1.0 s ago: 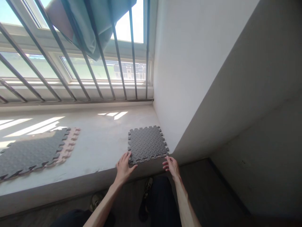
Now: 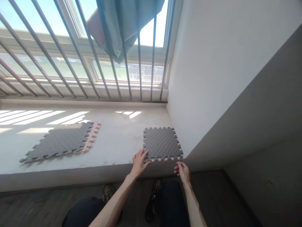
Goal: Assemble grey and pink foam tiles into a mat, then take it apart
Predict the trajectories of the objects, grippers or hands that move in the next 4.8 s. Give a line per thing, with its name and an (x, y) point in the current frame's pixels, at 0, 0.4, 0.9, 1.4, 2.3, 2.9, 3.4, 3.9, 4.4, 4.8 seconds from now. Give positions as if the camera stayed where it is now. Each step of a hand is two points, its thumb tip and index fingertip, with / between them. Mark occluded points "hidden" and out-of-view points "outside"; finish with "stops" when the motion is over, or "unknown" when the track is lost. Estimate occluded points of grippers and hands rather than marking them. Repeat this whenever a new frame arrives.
grey foam tile: (61, 141) (61, 141) (61, 141) (57, 141) (120, 148) (125, 144) stops
left hand: (148, 161)/(149, 151) (114, 158)/(115, 151) (57, 158)/(58, 161) (67, 146)/(63, 150) unknown
right hand: (178, 160)/(176, 164) (165, 174)/(165, 177) (165, 175)/(166, 176) (165, 174)/(166, 176) (137, 156)/(139, 154) (141, 152)/(147, 148) (152, 155)/(152, 151) (147, 160)/(145, 152) stops

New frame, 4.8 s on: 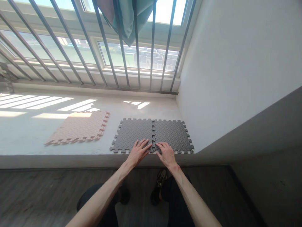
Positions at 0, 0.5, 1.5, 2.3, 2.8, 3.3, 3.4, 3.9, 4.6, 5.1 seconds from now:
pink foam tile: (80, 127) (80, 127) (80, 127) (80, 127) (80, 127) (74, 124) (71, 124) (65, 120) (132, 120) (162, 104)
left hand: (147, 152)/(153, 145) (148, 151)/(151, 143) (129, 143)/(128, 135) (129, 143)/(128, 135) (129, 144)/(128, 135) (82, 136)/(77, 136) (87, 137)/(82, 137) (80, 130)/(74, 132) (120, 135)/(114, 131) (146, 115)/(143, 111)
right hand: (158, 151)/(156, 144) (158, 152)/(154, 144) (148, 136)/(150, 131) (147, 127)/(150, 121) (134, 138)/(138, 129) (134, 140)/(137, 132) (134, 140)/(137, 132) (134, 139)/(136, 131) (153, 130)/(152, 130) (172, 125)/(171, 124)

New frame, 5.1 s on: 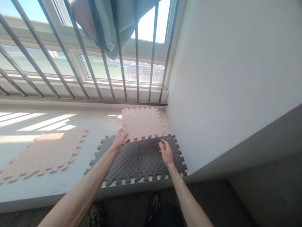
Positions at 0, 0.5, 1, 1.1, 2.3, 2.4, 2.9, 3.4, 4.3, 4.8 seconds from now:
pink foam tile: (143, 123) (154, 123) (156, 125) stops
left hand: (130, 132)/(127, 127) (145, 127)/(142, 123) (144, 131)/(143, 126) (147, 136)/(147, 130) (155, 144)/(154, 133) (156, 144)/(155, 134) (155, 144)/(153, 134) (151, 143)/(148, 134) stops
right hand: (160, 143)/(159, 141) (155, 155)/(154, 150) (160, 150)/(159, 145) (165, 144)/(165, 138) (161, 139)/(163, 133) (159, 140)/(161, 133) (155, 140)/(156, 134) (150, 140)/(151, 134) (162, 140)/(167, 134) (162, 139)/(170, 134)

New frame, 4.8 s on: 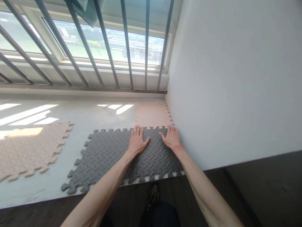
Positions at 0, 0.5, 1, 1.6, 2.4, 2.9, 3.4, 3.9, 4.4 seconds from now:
pink foam tile: (31, 149) (31, 149) (31, 149) (31, 149) (33, 148) (75, 137) (106, 123) (118, 115) (118, 116)
left hand: (149, 137)/(142, 127) (149, 136)/(142, 127) (149, 138)/(142, 128) (83, 177)/(75, 164) outside (46, 157)/(56, 150) (68, 142)/(72, 139) (95, 124)/(91, 120) unknown
right hand: (161, 132)/(169, 126) (161, 130)/(169, 123) (160, 132)/(165, 125) (142, 161)/(145, 148) (143, 160)/(145, 147) (95, 147)/(98, 146) (115, 133)/(120, 133) (131, 124)/(135, 118) (135, 127)/(133, 122)

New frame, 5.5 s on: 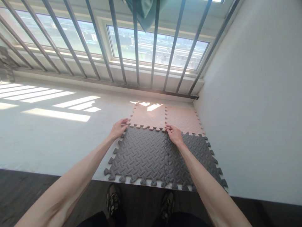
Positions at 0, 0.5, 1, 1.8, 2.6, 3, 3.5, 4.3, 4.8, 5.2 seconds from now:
left hand: (129, 126)/(129, 120) (131, 125)/(130, 118) (128, 124)/(128, 117) (131, 131)/(136, 126) (139, 134)/(141, 124) (148, 136)/(150, 127) (162, 134)/(165, 129) (166, 135)/(167, 129) (159, 133)/(162, 123) (161, 136)/(164, 128)
right hand: (168, 130)/(165, 126) (168, 128)/(164, 123) (167, 128)/(163, 123) (166, 131)/(162, 127) (177, 135)/(173, 131) (172, 142)/(168, 137) (172, 142)/(168, 137) (182, 143)/(182, 136) (195, 142)/(198, 136) (195, 142)/(198, 135)

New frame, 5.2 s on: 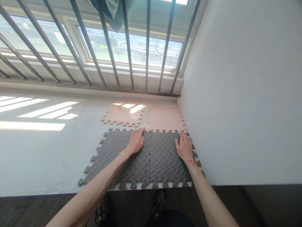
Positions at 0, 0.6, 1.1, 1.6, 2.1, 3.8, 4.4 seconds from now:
right hand: (177, 139)/(179, 132) (177, 139)/(179, 132) (176, 140)/(175, 134) (175, 141)/(172, 135) (175, 141)/(172, 135) (166, 132)/(164, 127) (158, 129)/(160, 123)

